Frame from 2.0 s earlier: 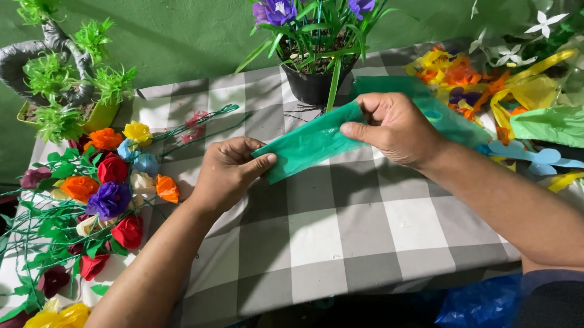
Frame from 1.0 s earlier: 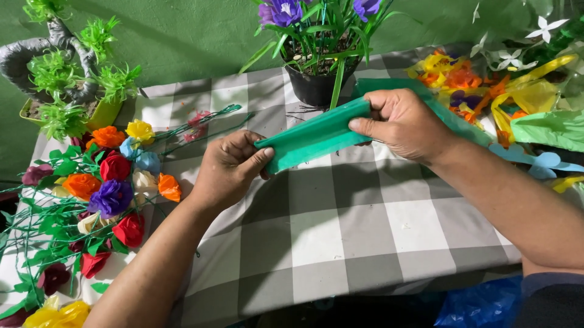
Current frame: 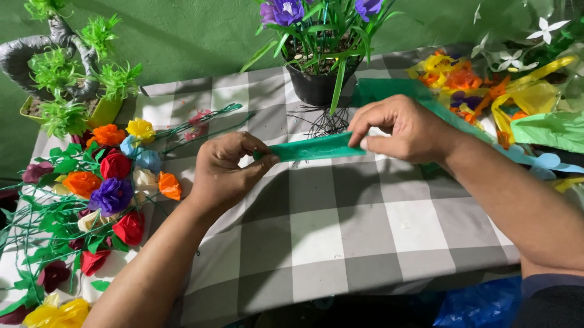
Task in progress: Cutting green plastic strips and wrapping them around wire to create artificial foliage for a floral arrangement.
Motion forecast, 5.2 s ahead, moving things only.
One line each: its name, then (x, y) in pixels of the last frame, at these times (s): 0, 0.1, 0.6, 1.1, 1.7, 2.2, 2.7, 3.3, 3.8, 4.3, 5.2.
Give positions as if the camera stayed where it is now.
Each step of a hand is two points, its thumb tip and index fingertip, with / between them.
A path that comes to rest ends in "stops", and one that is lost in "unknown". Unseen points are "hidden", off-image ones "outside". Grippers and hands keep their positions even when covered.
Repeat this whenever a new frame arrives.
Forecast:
folded green plastic strip: (312, 149) (311, 151) (316, 177) (307, 175) (279, 161) (282, 161) (283, 164) (283, 167) (285, 166) (282, 164) (280, 164)
translucent green plastic sheet: (411, 98) (411, 98) (411, 98) (411, 98) (412, 106) (409, 92) (439, 56) (431, 73) (439, 68) (428, 49) (427, 53)
orange-handled pliers: hidden hidden hidden hidden hidden (438, 134) (438, 134) (462, 136) (494, 103) (468, 104) (427, 105)
left hand: (276, 157)/(268, 151) (276, 160)/(265, 149) (300, 185)/(293, 169) (313, 178)/(311, 172) (273, 157)/(277, 164) (282, 156)/(271, 181) (284, 159)/(282, 178) (281, 163)/(285, 169) (287, 164)/(287, 178) (284, 160)/(272, 184) (282, 160)/(287, 170)
right hand: (362, 142)/(351, 147) (363, 148)/(353, 147) (322, 183)/(326, 183) (318, 183)/(316, 185) (408, 118)/(416, 107) (438, 100)/(450, 77) (467, 79)/(478, 66) (439, 128)/(457, 126) (484, 77)/(488, 76) (422, 96)/(415, 83) (496, 84)/(500, 70)

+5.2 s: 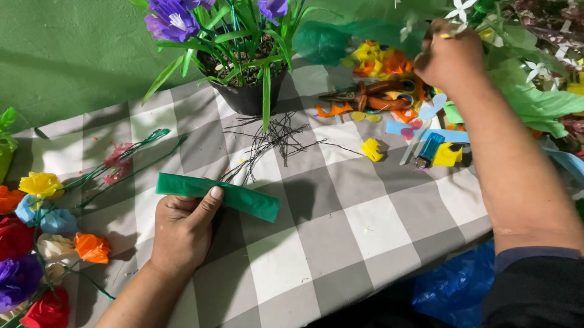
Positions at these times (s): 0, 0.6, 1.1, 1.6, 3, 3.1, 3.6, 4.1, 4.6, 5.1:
folded green plastic strip: (218, 194) (216, 194) (207, 204) (171, 199) (205, 188) (202, 188) (192, 188) (132, 175) (129, 174) (147, 176)
yellow-handled scissors: (396, 97) (396, 97) (395, 82) (394, 63) (253, 203) (251, 203) (252, 187) (238, 227) (243, 231) (258, 238)
left hand: (219, 190)/(227, 199) (214, 186)/(194, 218) (212, 198)/(209, 205) (158, 203)/(164, 194) (226, 202)/(228, 199) (216, 195)/(222, 197) (221, 197)/(220, 198) (165, 179)/(168, 179) (158, 179)/(162, 178) (173, 184)/(177, 184)
right hand: (424, 68)/(424, 53) (405, 101)/(404, 80) unknown

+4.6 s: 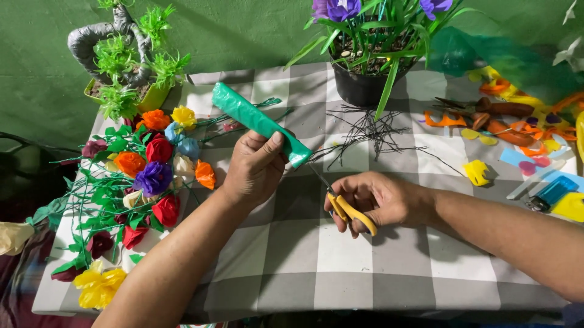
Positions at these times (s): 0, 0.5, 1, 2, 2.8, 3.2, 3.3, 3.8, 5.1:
folded green plastic strip: (262, 124) (274, 130) (296, 151) (293, 154) (293, 152) (275, 133) stops
yellow-handled scissors: (338, 200) (343, 212) (350, 214) (350, 214) (350, 214) (349, 216) (351, 217) (342, 204) (342, 194)
left hand: (280, 135)/(283, 135) (290, 143)/(294, 143) (318, 167)/(324, 165) (315, 164)/(318, 179) (321, 160)/(324, 173) (289, 140)/(293, 145) (289, 139)/(294, 145) (283, 137)/(287, 147) (288, 142)/(293, 145)
right hand: (352, 229)/(327, 208) (359, 210)/(360, 203) (340, 194)/(341, 178) (356, 171)/(348, 183) (347, 178)/(349, 191) (379, 224)/(370, 202) (376, 223)/(366, 199) (364, 210)/(351, 201) (359, 220)/(334, 205)

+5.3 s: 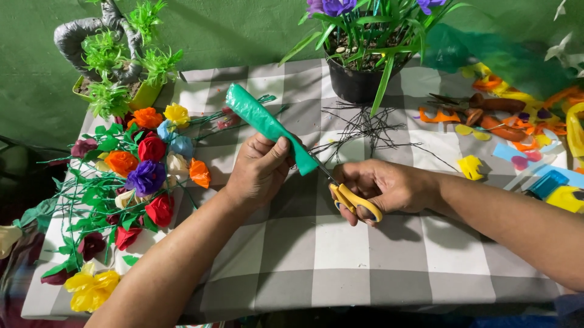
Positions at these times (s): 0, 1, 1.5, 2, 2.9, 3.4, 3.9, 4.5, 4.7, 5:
folded green plastic strip: (272, 128) (276, 132) (279, 134) (261, 122) (277, 136) (276, 137) (277, 140) stops
left hand: (286, 139)/(291, 142) (295, 146)/(298, 147) (297, 149)/(300, 148) (277, 135)/(283, 139) (300, 154)/(306, 154) (293, 153)/(299, 155) (300, 157)/(305, 157) (300, 158)/(306, 155) (297, 157)/(303, 155) (298, 161)/(304, 159)
right hand: (356, 214)/(332, 201) (356, 213)/(326, 199) (361, 214)/(331, 200) (366, 217)/(329, 199) (366, 219)/(333, 204) (365, 222)/(327, 204) (357, 223)/(323, 204) stops

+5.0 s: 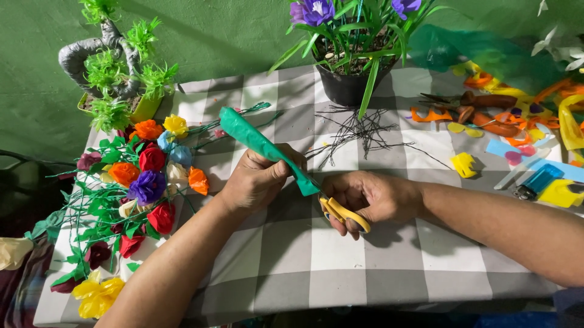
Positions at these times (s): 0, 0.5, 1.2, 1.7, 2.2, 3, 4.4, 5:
folded green plastic strip: (270, 149) (274, 157) (286, 164) (291, 166) (293, 170) (292, 164) (306, 188) (309, 192)
left hand: (289, 165)/(294, 164) (296, 173)/(301, 171) (311, 183)/(313, 185) (320, 189)/(319, 192) (316, 192)/(318, 189) (287, 160)/(297, 158) (312, 190)/(311, 190) (323, 196)/(319, 199)

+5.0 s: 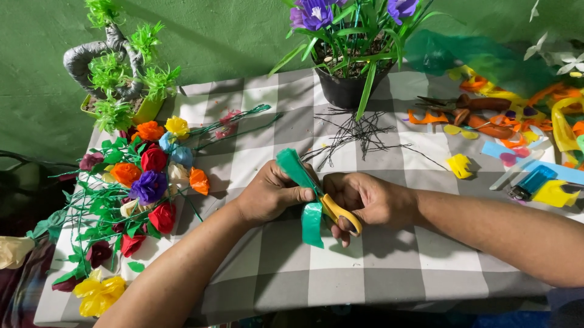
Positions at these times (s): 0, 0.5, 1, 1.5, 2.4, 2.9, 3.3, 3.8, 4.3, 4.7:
folded green plastic strip: (308, 191) (311, 197) (302, 183) (291, 169) (304, 187) (301, 170) (294, 158) (293, 156) (301, 147) (301, 142)
green plastic offcut: hidden hidden hidden hidden (320, 166) (443, 91) (442, 96) (439, 104) stops
yellow-handled scissors: (328, 202) (330, 198) (335, 178) (356, 195) (337, 190) stops
left hand: (321, 195)/(317, 199) (324, 205)/(323, 202) (312, 183)/(314, 176) (293, 167)/(293, 166) (314, 173)/(316, 164) (307, 168)/(306, 168) (293, 152)/(298, 153) (290, 151)/(292, 151) (267, 137)/(271, 142) (265, 136)/(270, 139)
right hand: (337, 225)/(326, 214) (339, 220)/(326, 208) (343, 199)/(330, 175) (387, 198)/(374, 190) (354, 187)/(363, 189) (459, 103)/(470, 91) (400, 117)/(420, 114) (326, 194)/(334, 192) (341, 163)/(342, 162) (346, 153)/(344, 147)

